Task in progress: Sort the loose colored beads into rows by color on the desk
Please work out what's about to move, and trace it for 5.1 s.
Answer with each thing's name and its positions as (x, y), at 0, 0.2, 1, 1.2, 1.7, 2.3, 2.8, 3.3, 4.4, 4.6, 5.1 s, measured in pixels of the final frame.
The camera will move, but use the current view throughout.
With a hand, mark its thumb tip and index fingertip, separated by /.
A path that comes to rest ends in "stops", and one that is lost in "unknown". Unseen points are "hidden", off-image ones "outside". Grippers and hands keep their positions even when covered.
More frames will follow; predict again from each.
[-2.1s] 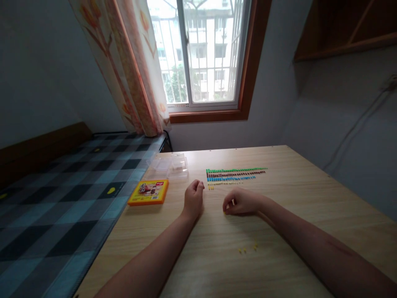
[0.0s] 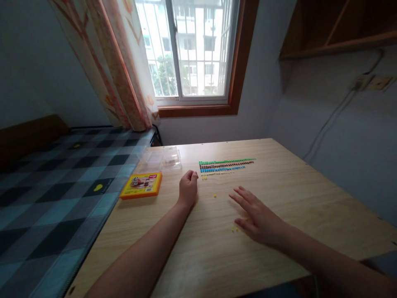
small yellow bead: (215, 197) (215, 197) (215, 197) (215, 197) (215, 197) (215, 196) (215, 191) (216, 192) (211, 184) stops
right hand: (238, 219)/(230, 196) (233, 232)/(224, 206) (218, 184)/(211, 172) (227, 191)/(217, 192) (227, 196)/(216, 198) (227, 195)/(215, 197) (226, 192)/(216, 192) (219, 192)/(216, 192) (222, 182)/(214, 185) (222, 182)/(214, 184) (221, 184)/(211, 186)

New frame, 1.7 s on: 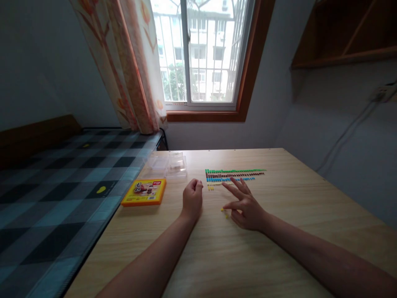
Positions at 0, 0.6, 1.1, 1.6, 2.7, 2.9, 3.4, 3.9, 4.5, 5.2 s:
small yellow bead: (222, 210) (223, 209) (223, 203) (223, 204) (218, 194) (218, 194) (216, 193) (215, 189) stops
right hand: (235, 210)/(223, 211) (235, 208)/(223, 210) (235, 205)/(223, 204) (226, 204)/(223, 205) (229, 194)/(221, 196) (229, 193)/(221, 194) (229, 195)/(218, 196) (225, 194)/(214, 190) (225, 194)/(213, 190) (227, 193)/(218, 193)

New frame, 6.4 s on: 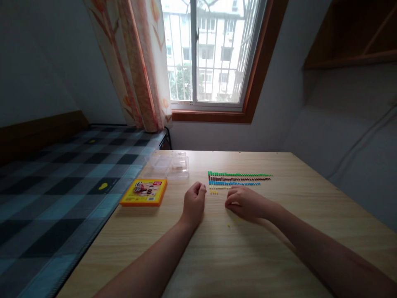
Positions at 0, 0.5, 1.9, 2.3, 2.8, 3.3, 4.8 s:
small yellow bead: (226, 206) (225, 204) (222, 199) stops
left hand: (204, 186)/(204, 195) (204, 186)/(204, 195) (207, 187)/(206, 196) (208, 187)/(206, 197) (209, 188)/(208, 197) (210, 188)/(208, 198) (212, 190)/(211, 199)
right hand: (229, 206)/(228, 211) (228, 204)/(227, 208) (225, 200)/(223, 203) stops

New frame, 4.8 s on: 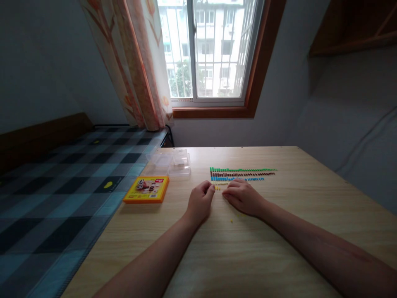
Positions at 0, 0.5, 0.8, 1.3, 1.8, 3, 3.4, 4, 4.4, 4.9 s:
right hand: (226, 195)/(224, 198) (227, 194)/(225, 196) (227, 193)/(224, 196) (227, 193)/(225, 196) (234, 186)/(225, 187) (232, 190)/(220, 186) (227, 189)/(220, 190) (229, 209)/(233, 207) (234, 210)/(234, 210) (244, 207)/(235, 207)

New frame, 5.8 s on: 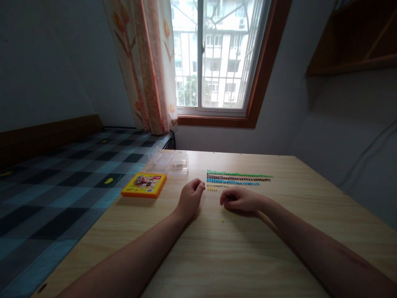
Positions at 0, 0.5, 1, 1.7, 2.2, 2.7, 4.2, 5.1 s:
right hand: (228, 207)/(222, 206) (228, 206)/(221, 207) (226, 206)/(220, 208) (226, 206)/(220, 208) (223, 211)/(222, 208) (224, 219)/(228, 208) (222, 210)/(227, 208) (220, 209)/(225, 208)

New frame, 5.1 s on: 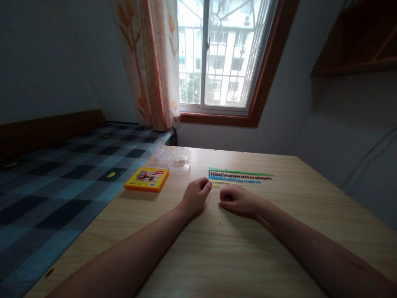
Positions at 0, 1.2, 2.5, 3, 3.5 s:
small yellow bead: (220, 223) (218, 221) (226, 208) stops
small yellow bead: (220, 204) hidden (225, 187) (223, 188) (220, 187)
right hand: (221, 205)/(226, 204) (218, 222)/(224, 208) (229, 188)/(226, 188) (225, 188)/(223, 189) (222, 187)/(220, 187)

